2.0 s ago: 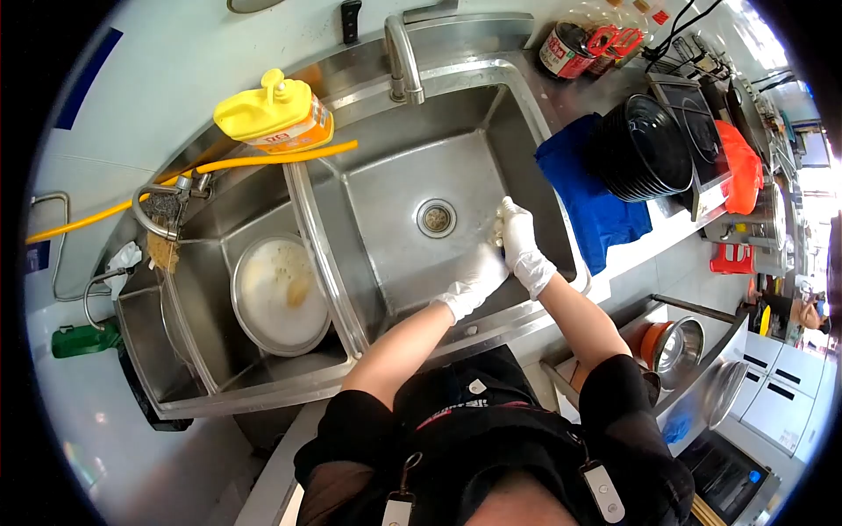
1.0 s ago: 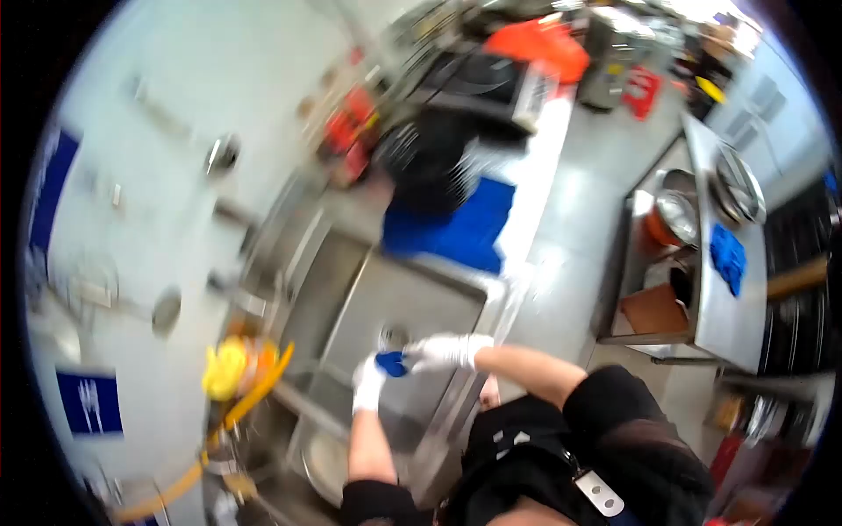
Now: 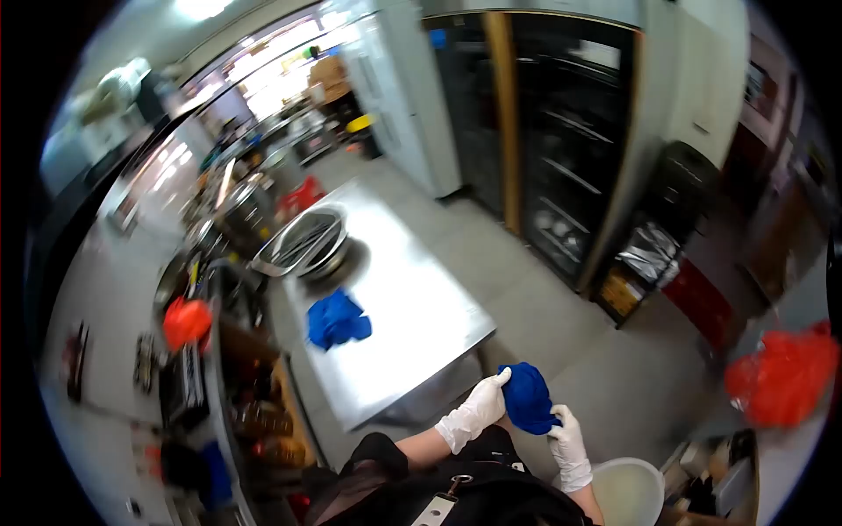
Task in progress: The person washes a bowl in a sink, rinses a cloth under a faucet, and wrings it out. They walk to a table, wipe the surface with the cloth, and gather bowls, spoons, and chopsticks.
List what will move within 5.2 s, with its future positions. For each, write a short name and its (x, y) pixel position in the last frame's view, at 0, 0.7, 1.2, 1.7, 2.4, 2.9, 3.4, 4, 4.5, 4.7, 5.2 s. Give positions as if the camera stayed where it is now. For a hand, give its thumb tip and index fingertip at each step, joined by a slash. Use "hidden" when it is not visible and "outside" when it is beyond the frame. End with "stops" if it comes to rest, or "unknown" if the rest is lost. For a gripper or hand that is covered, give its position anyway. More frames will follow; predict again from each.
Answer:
blue cleaning cloth: (528, 398) (746, 272) (773, 220) (762, 192) (698, 108) (648, 80) (595, 54) (551, 41) (515, 38) (504, 37) (475, 37)
left hand: (509, 368)/(525, 373) (746, 266)/(751, 264) (772, 226)/(775, 224) (758, 188)/(759, 188) (693, 109)/(691, 110) (643, 76)/(642, 78) (590, 52)/(589, 51) (542, 40)/(542, 39) (512, 37)/(512, 37) (499, 37)/(499, 38) (474, 39)/(473, 38)
right hand: (546, 430)/(547, 410) (741, 282)/(743, 278) (777, 228)/(781, 226) (768, 195)/(769, 195) (698, 100)/(697, 99) (646, 78)/(645, 78) (599, 54)/(599, 54) (551, 41)/(551, 41) (519, 39)/(518, 38) (503, 35)/(503, 35) (475, 35)/(475, 35)

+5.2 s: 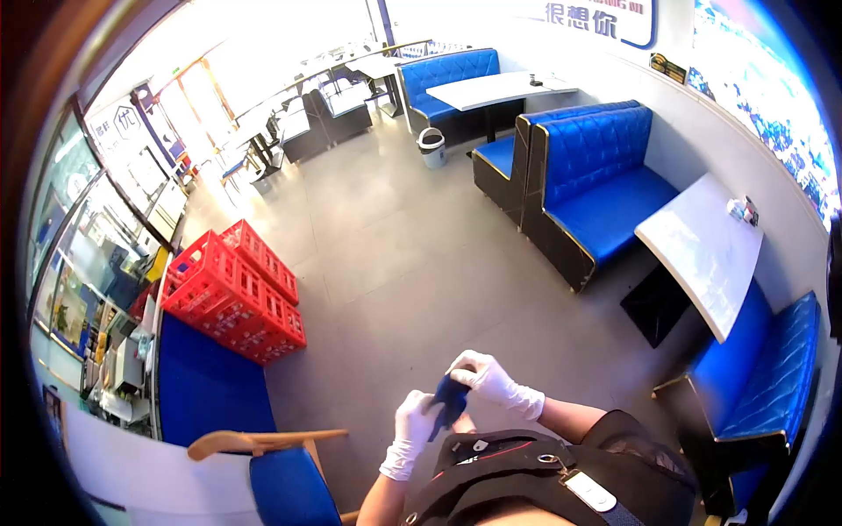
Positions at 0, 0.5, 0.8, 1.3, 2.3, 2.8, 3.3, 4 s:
blue cleaning cloth: (450, 397) (316, 188) (298, 157) (271, 131) (226, 133) (200, 147) (190, 162) (182, 164)
left hand: (438, 401)/(434, 391) (332, 178)/(332, 177) (293, 149)/(300, 142) (265, 133)/(273, 128) (221, 140)/(224, 138) (196, 152)/(199, 151) (186, 161)/(190, 161) (180, 162)/(175, 162)
right hand: (453, 374)/(452, 374) (325, 191)/(321, 190) (304, 145)/(294, 157) (273, 123)/(271, 123) (227, 126)/(220, 132) (204, 137)/(198, 142) (194, 155)/(194, 157) (180, 163)/(179, 166)

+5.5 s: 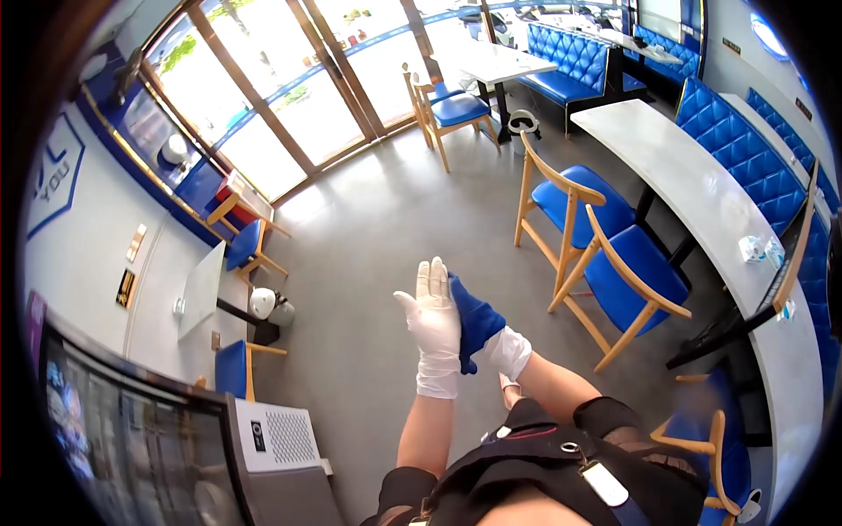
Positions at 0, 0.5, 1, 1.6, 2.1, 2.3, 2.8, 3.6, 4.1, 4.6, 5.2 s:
blue cleaning cloth: (474, 322) (437, 174) (497, 115) (530, 89) (582, 74) (601, 74) (646, 71) (682, 66) (674, 57) stops
left hand: (393, 293)/(427, 263) (393, 123)/(411, 119) (479, 89)/(483, 95) (522, 56)/(523, 61) (578, 42)/(579, 46) (595, 49)/(595, 52) (633, 50)/(633, 51) (671, 51)/(671, 54) (660, 48)/(659, 50) (655, 56)/(654, 57) (661, 54)/(663, 57)
right hand: (439, 327)/(442, 284) (416, 152)/(420, 140) (471, 90)/(474, 86) (531, 64)/(527, 70) (588, 59)/(587, 63) (607, 56)/(615, 60) (652, 58)/(653, 57) (683, 50)/(681, 50) (673, 42)/(672, 45) (656, 54)/(658, 56) (664, 55)/(663, 55)

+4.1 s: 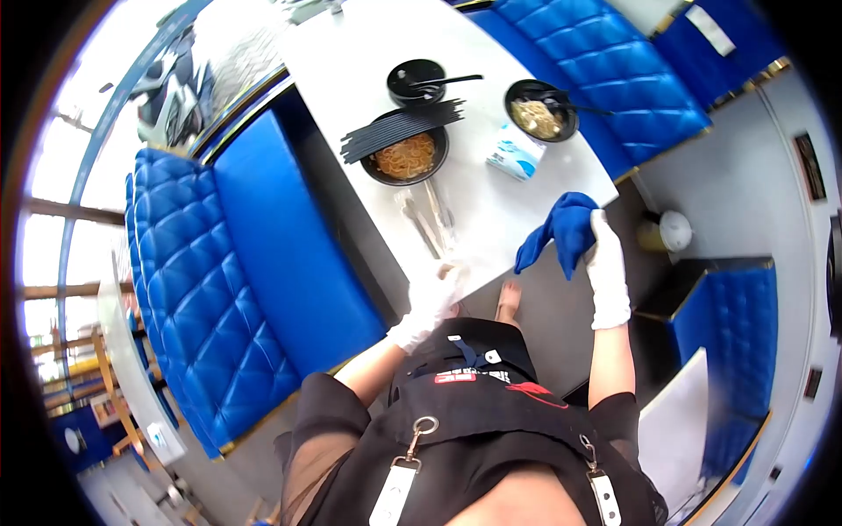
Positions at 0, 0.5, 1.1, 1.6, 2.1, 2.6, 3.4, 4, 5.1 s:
blue cleaning cloth: (563, 231) (539, 219) (539, 219) (539, 219) (496, 218) (494, 233) (408, 219) (573, 185) (503, 64)
plastic-wrapped disposable chopsticks: (430, 221) (430, 222) (449, 245) (454, 265) (486, 408) (645, 462) hidden hidden hidden
white and blue tissue pack: (514, 154) (514, 154) (514, 154) (514, 154) (514, 154) (514, 154) (514, 154) (516, 152) (537, 144)
left hand: (459, 273)/(455, 270) (436, 259)/(427, 267) (470, 266)/(474, 273) (466, 276)/(468, 281) (505, 403)/(505, 403) (638, 454)/(636, 448) (516, 454)/(508, 461) (522, 171)/(516, 183) (550, 168)/(541, 171)
right hand: (600, 210)/(583, 210) (451, 242)/(461, 238) (481, 272)/(481, 271) (499, 280)/(497, 278) (483, 238)/(475, 212) (481, 260)/(482, 238) (406, 227)/(385, 218) (576, 197)/(568, 172) (528, 68)/(514, 60)

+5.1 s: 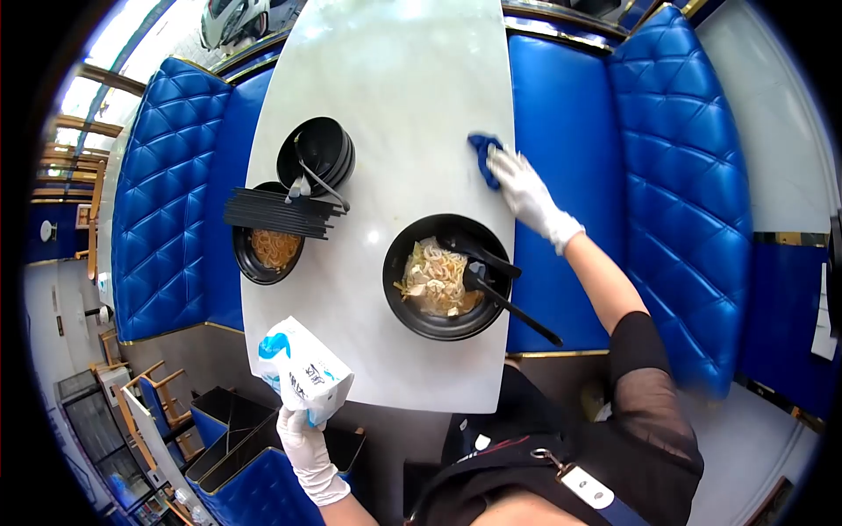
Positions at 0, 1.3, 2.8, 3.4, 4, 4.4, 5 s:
blue cleaning cloth: (489, 159) (591, 231) (230, 235) (248, 144) (280, 33) (344, 9) outside
white and blue tissue pack: (304, 371) (214, 392) (161, 175) (193, 77) (249, 12) outside outside
left hand: (296, 404)/(300, 392) (216, 422)/(220, 411) (151, 197)/(155, 195) (180, 96)/(186, 93) (234, 28)/(240, 27) outside outside
right hand: (509, 189)/(492, 168) (598, 243)/(581, 222) (238, 249)/(239, 227) (247, 151)/(260, 127) (278, 47)/(279, 34) (337, 20)/(351, 7) outside

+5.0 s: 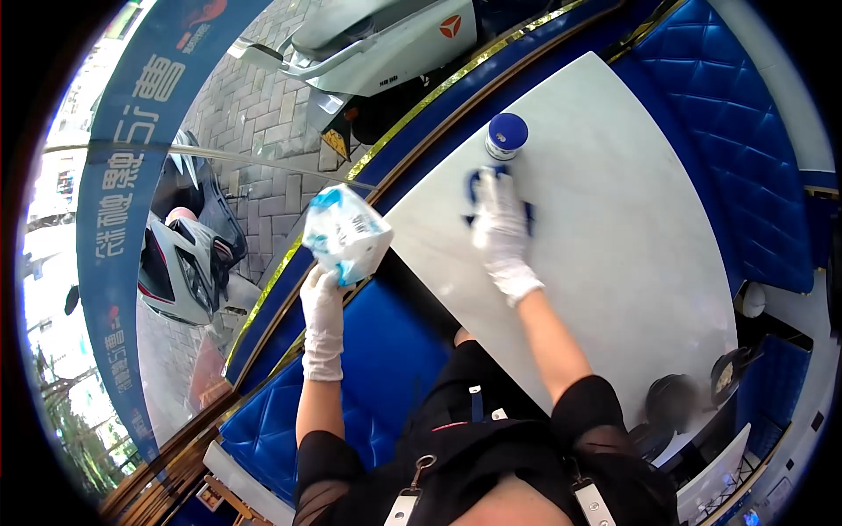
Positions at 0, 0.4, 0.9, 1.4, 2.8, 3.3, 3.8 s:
blue cleaning cloth: (497, 204) (581, 230) (485, 186) (484, 178) (602, 183) (633, 178) (509, 274)
white and blue tissue pack: (346, 234) (452, 238) (469, 234) (469, 234) (449, 251) (481, 155) (493, 151)
toothpick holder with blue lid: (505, 137) (505, 137) (508, 99) (406, 111) (541, 127) stops
left hand: (333, 272)/(340, 260) (418, 248)/(411, 246) (517, 103)/(518, 76) (418, 117)/(407, 79) (427, 243)/(398, 224) (456, 150)/(449, 140) (475, 287)/(487, 266)
right hand: (481, 212)/(487, 177) (579, 251)/(577, 222) (482, 203)/(466, 186) (495, 166)/(485, 143) (612, 199)/(599, 182) (629, 189)/(627, 169) (510, 282)/(497, 264)

